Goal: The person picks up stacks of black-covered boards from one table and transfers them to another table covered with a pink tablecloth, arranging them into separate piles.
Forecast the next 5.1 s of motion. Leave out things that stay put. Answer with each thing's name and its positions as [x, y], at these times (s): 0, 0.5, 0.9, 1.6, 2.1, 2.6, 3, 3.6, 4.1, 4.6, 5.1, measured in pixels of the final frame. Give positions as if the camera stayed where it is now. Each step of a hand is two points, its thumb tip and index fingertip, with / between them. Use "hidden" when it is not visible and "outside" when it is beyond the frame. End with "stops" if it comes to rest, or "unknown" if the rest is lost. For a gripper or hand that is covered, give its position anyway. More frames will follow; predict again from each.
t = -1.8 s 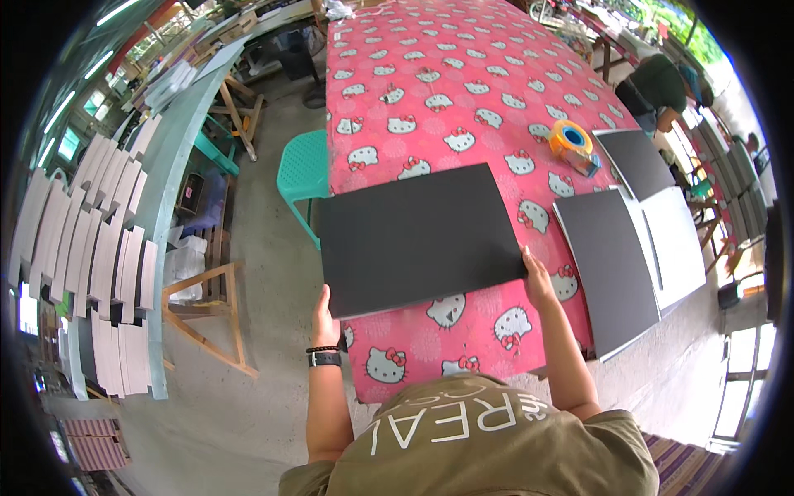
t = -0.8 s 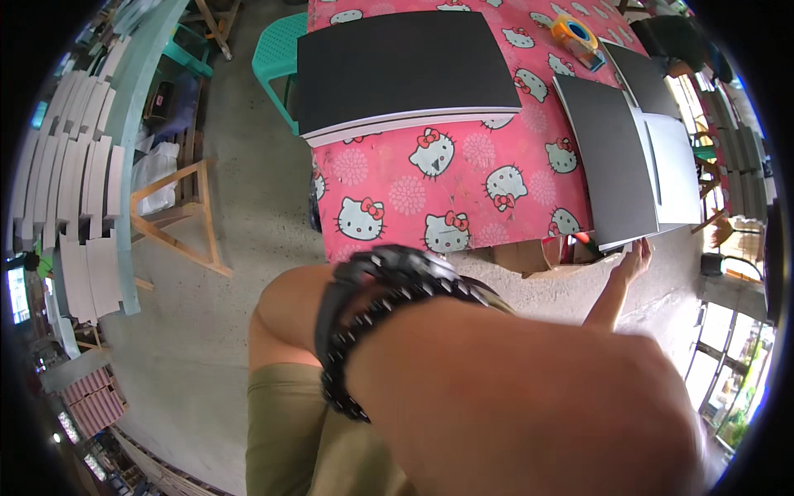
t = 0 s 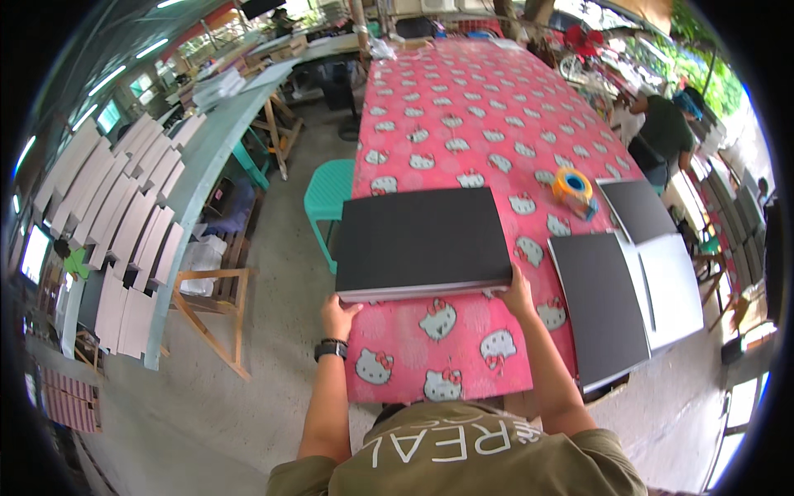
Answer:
stack of black-covered boards: [423, 241] [415, 201] [418, 191] stops
stack of black-covered boards: [600, 305] [600, 305] [600, 305] [594, 310] [556, 367] [485, 296] [451, 308] [433, 311] [386, 322] stops
left hand: [361, 308]/[343, 297] [357, 257]/[344, 252] [355, 258]/[340, 244] [457, 312]/[462, 299] [511, 309]/[498, 281] [390, 328]/[376, 294] [377, 346]/[362, 312] [370, 321]/[344, 312] [314, 341]/[319, 340] [212, 424]/[215, 424] [210, 438]/[216, 437]
right hand: [495, 292]/[509, 263] [489, 249]/[502, 222] [509, 252]/[521, 223] [611, 367]/[611, 363] [602, 417]/[599, 414] [582, 344]/[593, 320] [546, 320]/[550, 294] [529, 289]/[543, 276] [505, 280]/[518, 265] [170, 296]/[173, 294] [116, 256]/[124, 255]

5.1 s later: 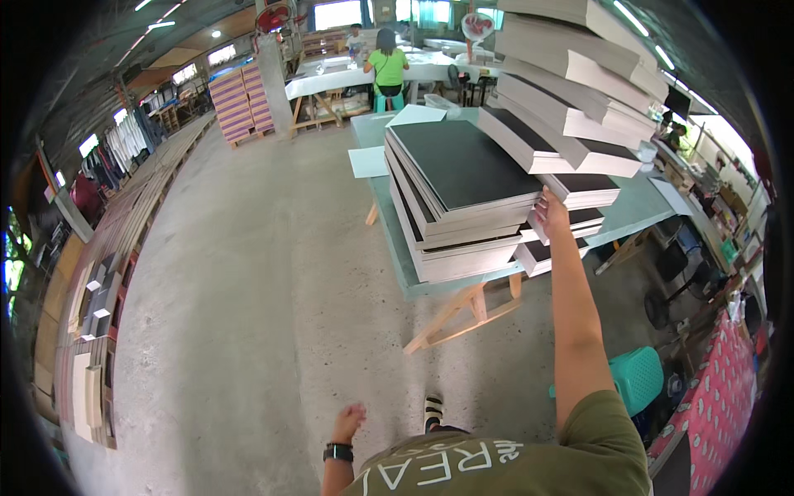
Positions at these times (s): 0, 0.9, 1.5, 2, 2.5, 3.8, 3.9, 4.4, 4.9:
thick stack of black-covered boards: [462, 167] [473, 203] [500, 389] outside outside hidden hidden hidden hidden
left hand: [363, 403]/[364, 402] [431, 242]/[435, 247] [364, 326]/[403, 337] [519, 455]/[519, 458] outside outside outside outside outside
right hand: [544, 184]/[540, 190] [527, 254]/[503, 253] [584, 439]/[571, 414] outside unknown

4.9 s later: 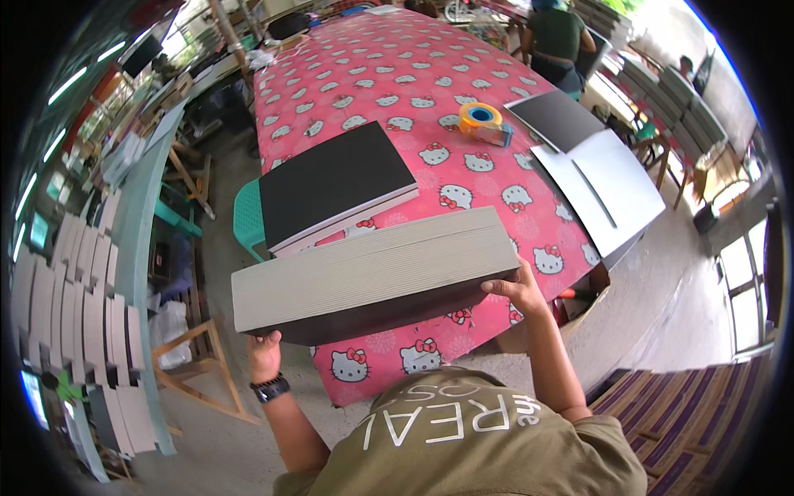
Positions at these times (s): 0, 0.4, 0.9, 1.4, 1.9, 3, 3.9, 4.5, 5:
thick stack of black-covered boards: [378, 278] [388, 277] [415, 268] [429, 268] [429, 268] [426, 268] stops
left hand: [274, 335]/[255, 307] [222, 328]/[190, 290] [379, 285]/[340, 229] [382, 287]/[342, 231] [382, 285]/[343, 230] [375, 272]/[341, 231] stops
right hand: [483, 289]/[481, 245] [489, 290]/[482, 251] [508, 292]/[517, 237] [515, 314]/[527, 267] [533, 310]/[532, 269] [545, 302]/[525, 260] [539, 298]/[527, 260] [540, 288]/[522, 239] [533, 292]/[518, 244]

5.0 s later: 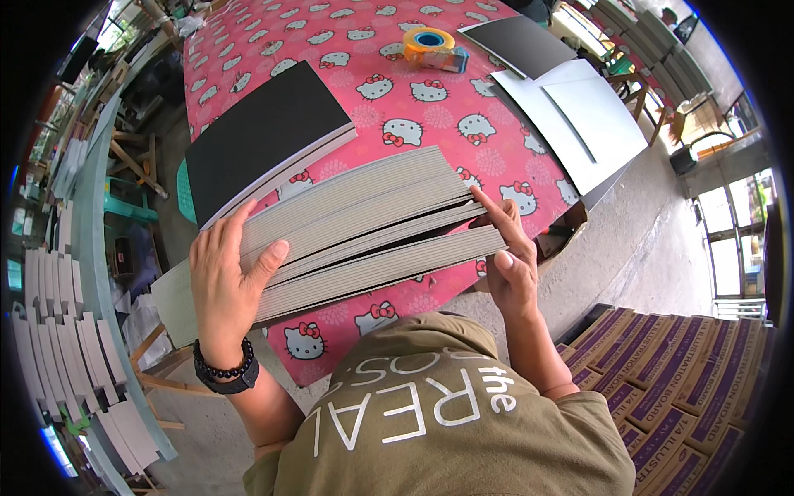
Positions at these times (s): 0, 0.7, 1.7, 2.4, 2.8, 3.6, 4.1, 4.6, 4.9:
thick stack of black-covered boards: [347, 238] [341, 241] [341, 241] [334, 244] [326, 248] [325, 246] [327, 245] [327, 246] [330, 254]
right hand: [499, 259]/[476, 190] [471, 268]/[478, 205] [507, 240]/[468, 188] [474, 241]/[471, 193] [501, 234]/[472, 177] [503, 238]/[464, 174] [507, 232]/[459, 175] [504, 228]/[459, 178] [492, 207]/[459, 183]

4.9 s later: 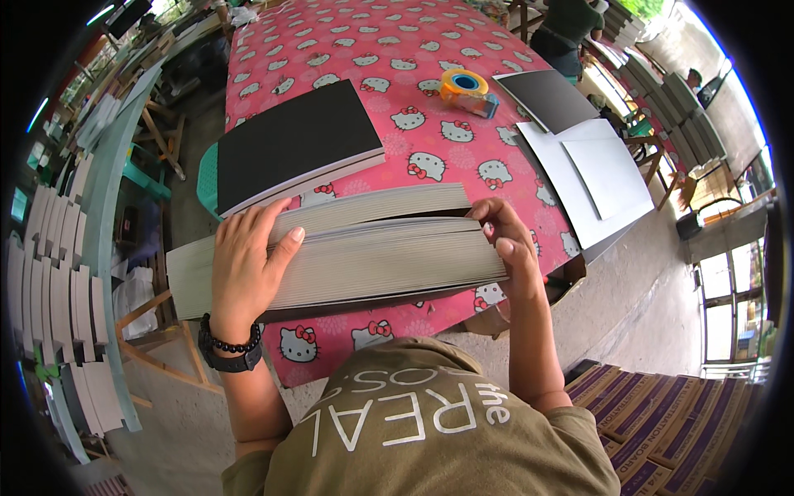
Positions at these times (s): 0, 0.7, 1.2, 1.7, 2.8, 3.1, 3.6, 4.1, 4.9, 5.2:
stack of black-covered boards: [360, 207] [315, 199] [455, 160] [523, 221] hidden hidden hidden [511, 220] stops
thick stack of black-covered boards: [350, 260] [330, 284] [311, 300] [314, 297] [213, 321] [221, 309] [258, 232] [257, 241] [290, 139] [282, 139]
left hand: [303, 234]/[284, 199] [331, 317]/[327, 229] [353, 318]/[321, 251] [354, 314]/[325, 249] [257, 334]/[204, 296] [259, 325]/[204, 294] [256, 323]/[198, 306] [261, 337]/[235, 319] [248, 156]/[242, 178] [222, 198]/[228, 194]
right hand: [500, 242]/[474, 219] [440, 192]/[446, 151] [578, 160]/[580, 143] [594, 234]/[614, 227] [213, 246]/[181, 164] [228, 267]/[201, 201] [350, 199]/[350, 176] [337, 253]/[340, 219] [324, 117]/[353, 116] [380, 129]/[383, 132]

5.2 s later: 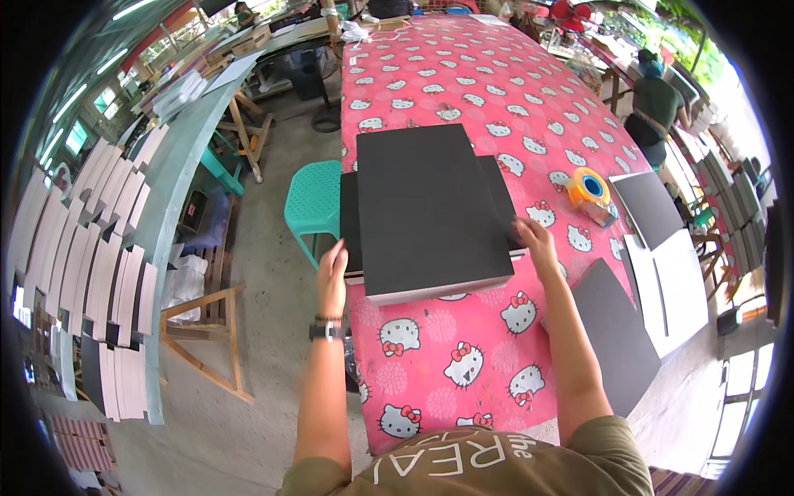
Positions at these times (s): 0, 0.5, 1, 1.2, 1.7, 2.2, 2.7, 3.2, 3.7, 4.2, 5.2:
stack of black-covered boards: [612, 337] [593, 327] [626, 367] [608, 380] [502, 372] [488, 391] [449, 378] [438, 373] [420, 379] stops
left hand: [338, 254]/[340, 248] [444, 362]/[445, 357] [555, 318]/[538, 273] [510, 341]/[495, 304] [405, 389]/[381, 365] [390, 393]/[373, 385] [369, 374]/[352, 374] [359, 386]/[361, 390] [288, 438]/[286, 430] [163, 464]/[166, 458] [90, 392]/[98, 388]
right hand: [518, 226]/[515, 225] [640, 375]/[638, 381] [650, 414]/[655, 402] [649, 408]/[656, 389] [579, 363]/[581, 349] [578, 352]/[580, 361] [526, 344]/[534, 342] [527, 337]/[536, 319] [356, 364]/[354, 346] [213, 429]/[209, 418] [117, 388]/[132, 379]

